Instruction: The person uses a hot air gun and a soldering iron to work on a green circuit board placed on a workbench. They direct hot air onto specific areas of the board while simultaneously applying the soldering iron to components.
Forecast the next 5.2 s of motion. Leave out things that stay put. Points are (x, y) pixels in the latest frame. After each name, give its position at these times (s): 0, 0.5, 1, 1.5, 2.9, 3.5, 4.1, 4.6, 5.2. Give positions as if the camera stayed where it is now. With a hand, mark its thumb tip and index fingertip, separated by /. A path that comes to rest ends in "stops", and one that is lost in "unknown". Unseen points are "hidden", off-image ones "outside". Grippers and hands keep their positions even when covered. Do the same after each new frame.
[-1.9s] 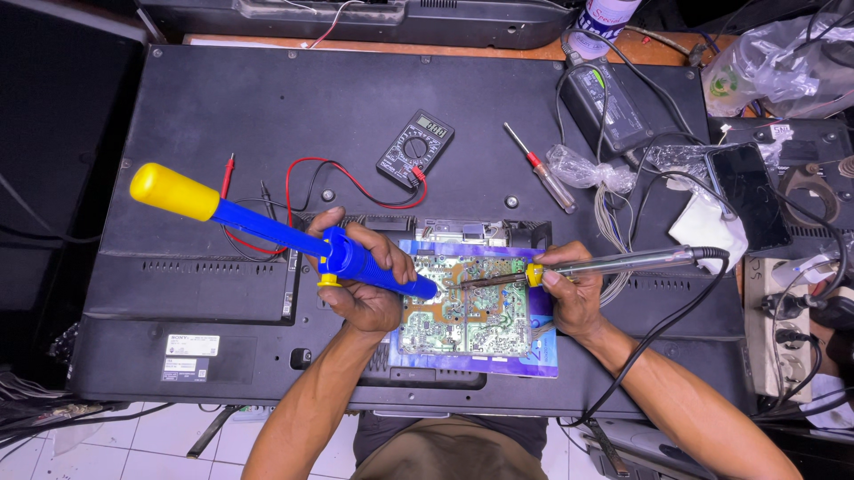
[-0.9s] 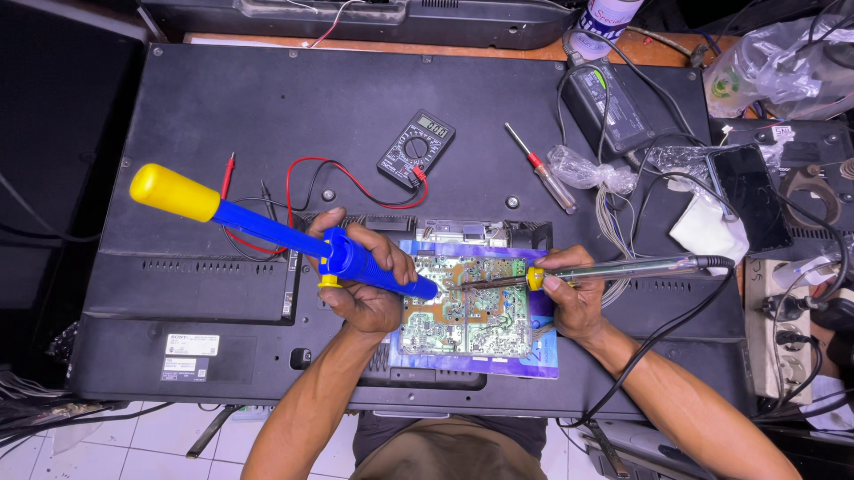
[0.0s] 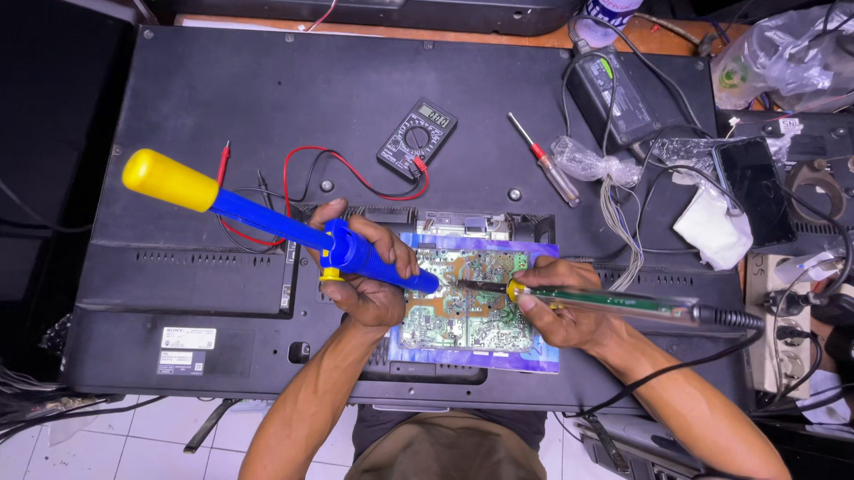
blue and yellow desoldering pump: (307, 236) (312, 235) (313, 236) (307, 226) (322, 262) (321, 214) (298, 224) (305, 228) (444, 279)
green and yellow soldering iron: (587, 300) (584, 320) (588, 285) (586, 290) (590, 282) (591, 303) (590, 296) (589, 291) (641, 293)
left hand: (315, 294)/(335, 207) (317, 294)/(335, 206) (318, 294)/(335, 208) (315, 282)/(328, 198) (345, 327)/(357, 230) (330, 278)/(354, 189) (306, 283)/(331, 197) (315, 287)/(341, 203) (425, 252)/(466, 275)
right hand: (521, 293)/(515, 280) (525, 310)/(516, 298) (523, 285)/(517, 271) (524, 288)/(520, 273) (539, 285)/(532, 269) (535, 300)/(530, 282) (539, 298)/(534, 278) (544, 285)/(538, 270) (588, 284)/(584, 263)

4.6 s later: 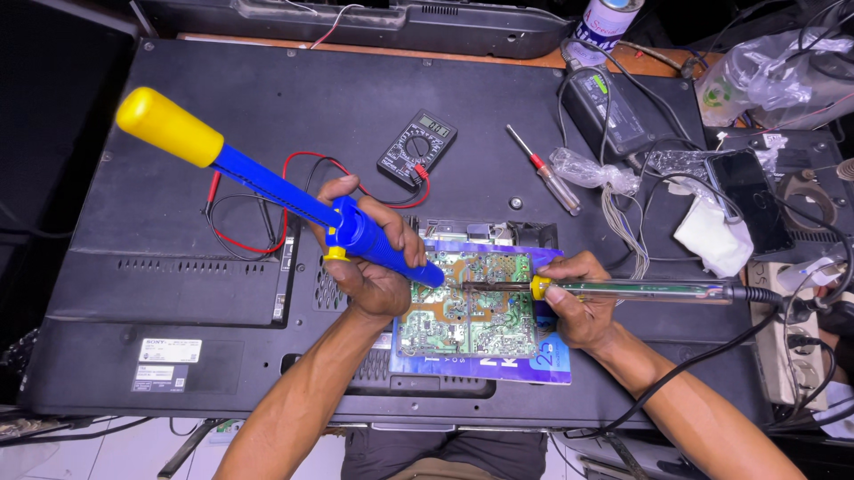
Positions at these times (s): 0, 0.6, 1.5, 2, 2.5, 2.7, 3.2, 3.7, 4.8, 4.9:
blue and yellow desoldering pump: (310, 208) (452, 273) (495, 460) outside outside (545, 471) (313, 208) (328, 202) (312, 214) (312, 214)
green and yellow soldering iron: (600, 289) (653, 292) (637, 370) (589, 470) (570, 476) (685, 344) (633, 296) (623, 329) (621, 320) (620, 319)
left hand: (319, 270)/(347, 187) (432, 247)/(475, 268) outside/(484, 433) outside/(496, 436) outside/(555, 453) outside/(548, 457) (296, 258)/(358, 185) (345, 261)/(367, 180) (326, 276)/(356, 192) (325, 274)/(357, 193)
right hand: (553, 285)/(546, 271) (599, 283)/(591, 264) (635, 399)/(606, 343) outside/(550, 446) outside/(548, 456) (704, 403)/(690, 305) (595, 289)/(575, 264) (574, 325)/(550, 306) (580, 312)/(557, 299) (582, 313)/(559, 299)

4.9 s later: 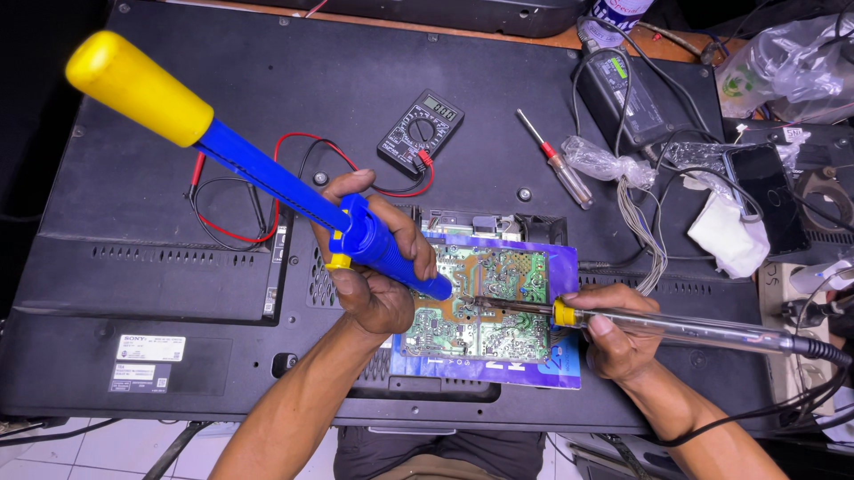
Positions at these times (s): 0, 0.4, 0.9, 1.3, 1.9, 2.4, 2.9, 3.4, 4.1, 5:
green and yellow soldering iron: (638, 323) (640, 310) (632, 285) (624, 246) (635, 261) (627, 368) (625, 367) (638, 322) (640, 313) (637, 309)
left hand: (326, 276)/(361, 182) (327, 280)/(361, 183) (327, 277)/(360, 180) (326, 281)/(358, 181) (323, 284)/(357, 183) (339, 282)/(366, 196) (337, 287)/(365, 197) (328, 283)/(358, 185) (330, 286)/(358, 185) (331, 294)/(361, 192)
right hand: (597, 316)/(572, 298) (593, 298)/(571, 285) (560, 294)/(546, 282) (575, 253)/(559, 247) (574, 274)/(564, 260) (579, 354)/(570, 336) (580, 359)/(569, 339) (574, 319)/(559, 303) (569, 310)/(554, 301) (571, 303)/(563, 299)

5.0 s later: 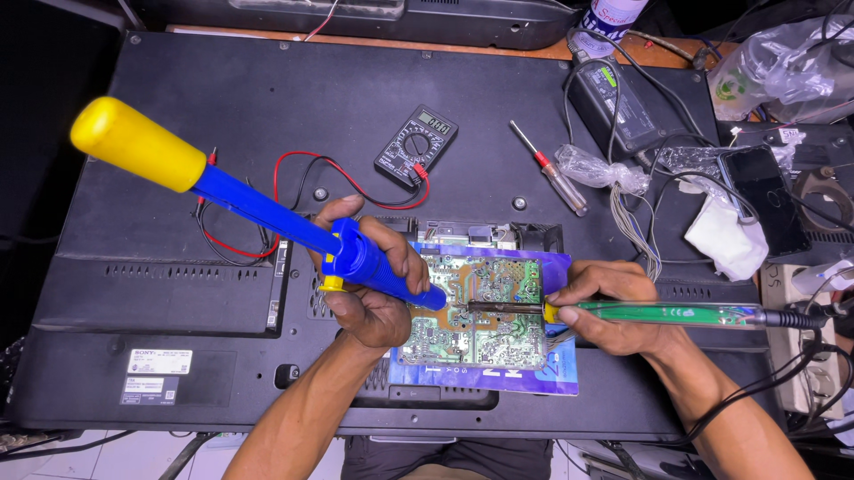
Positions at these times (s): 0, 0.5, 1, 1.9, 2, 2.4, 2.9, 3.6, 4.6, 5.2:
blue and yellow desoldering pump: (304, 232) (302, 234) (299, 233) (302, 231) (303, 232) (302, 232) (305, 234) (296, 237) (393, 335) (313, 155)
green and yellow soldering iron: (624, 312) (625, 311) (625, 311) (626, 309) (627, 318) (627, 314) (628, 314) (634, 326) (668, 320) (588, 304)
left hand: (321, 303)/(350, 206) (317, 306)/(347, 207) (315, 305)/(343, 206) (317, 302)/(347, 204) (317, 302)/(347, 204) (319, 304)/(347, 203) (311, 303)/(342, 205) (305, 305)/(338, 204) (450, 388)/(453, 274) (315, 165)/(331, 130)
right hand: (561, 307)/(554, 303) (562, 301)/(556, 301) (564, 299)/(557, 299) (562, 294)/(554, 298) (559, 305)/(553, 306) (556, 303)/(553, 301) (559, 304)/(553, 302) (562, 321)/(553, 320) (590, 311)/(578, 311) (535, 288)/(531, 254)

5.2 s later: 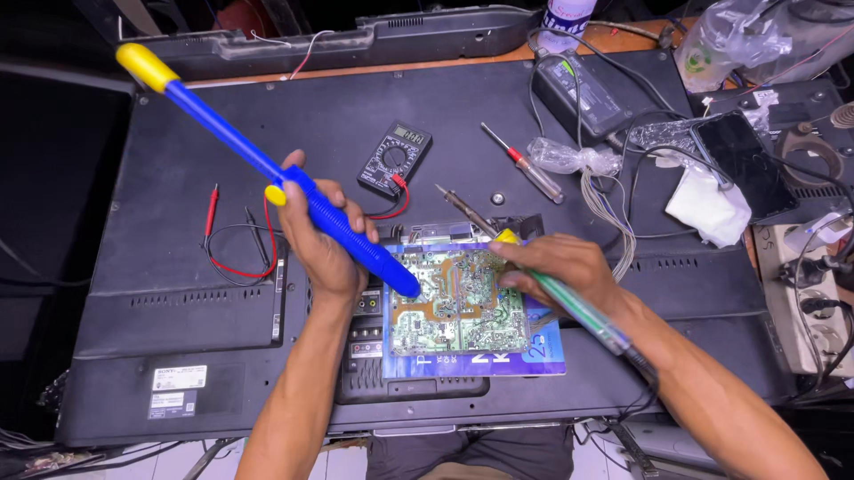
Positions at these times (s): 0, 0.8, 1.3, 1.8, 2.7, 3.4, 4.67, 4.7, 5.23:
blue and yellow desoldering pump: (283, 179) (318, 176) (377, 192) (418, 211) (415, 210) (306, 166) (497, 453) (498, 456) (481, 469)
green and yellow soldering iron: (550, 284) (490, 289) (544, 251) (532, 250) (534, 255) (495, 298) (606, 378) (598, 380) (518, 437)
green circuit board: (455, 304) (452, 303) (479, 252) (475, 257) (474, 263) (459, 313) stops
left hand: (283, 187)/(298, 155) (331, 180)/(339, 163) (398, 193)/(408, 190) (461, 247)/(452, 220) (459, 251)/(452, 224) (295, 186)/(339, 164) (473, 477)/(499, 428) (478, 477)/(501, 427) (504, 475)/(516, 437)
right hand: (501, 275)/(492, 244) (473, 367)/(456, 256) (498, 319)/(517, 235) (493, 316)/(510, 237) (493, 325)/(508, 242) (485, 380)/(467, 267) (624, 475)/(567, 370) (621, 475)/(570, 371) outside/(483, 439)

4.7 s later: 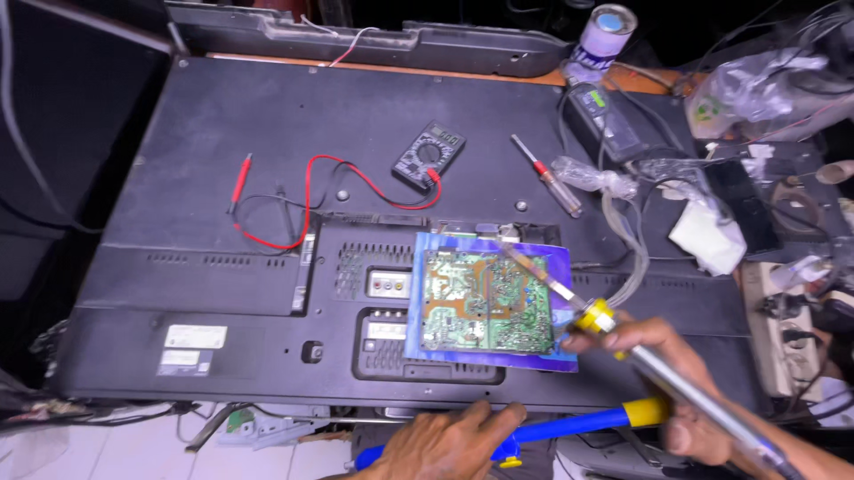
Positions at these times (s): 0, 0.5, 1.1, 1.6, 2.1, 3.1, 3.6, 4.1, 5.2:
blue and yellow desoldering pump: (514, 436) (495, 448) (484, 400) (356, 181) (394, 156) (372, 162) (373, 166) (370, 170) (376, 180)
green and yellow soldering iron: (640, 355) (558, 404) (628, 289) (629, 277) (619, 264) stops
left hand: (495, 454)/(517, 410) (520, 454)/(531, 421) (494, 442)/(490, 398) (338, 225)/(381, 164) (396, 199)/(414, 143) (378, 210)/(399, 153) (379, 213)/(398, 155) (377, 220)/(395, 161) (385, 231)/(403, 166)
right hand: (665, 434)/(608, 350) (544, 463)/(525, 405) (602, 294)/(617, 265) (606, 271)/(581, 261) (601, 259)/(577, 257) (588, 263)/(575, 260) (571, 273)/(569, 267) (578, 263)/(570, 260) (580, 265)/(570, 261)

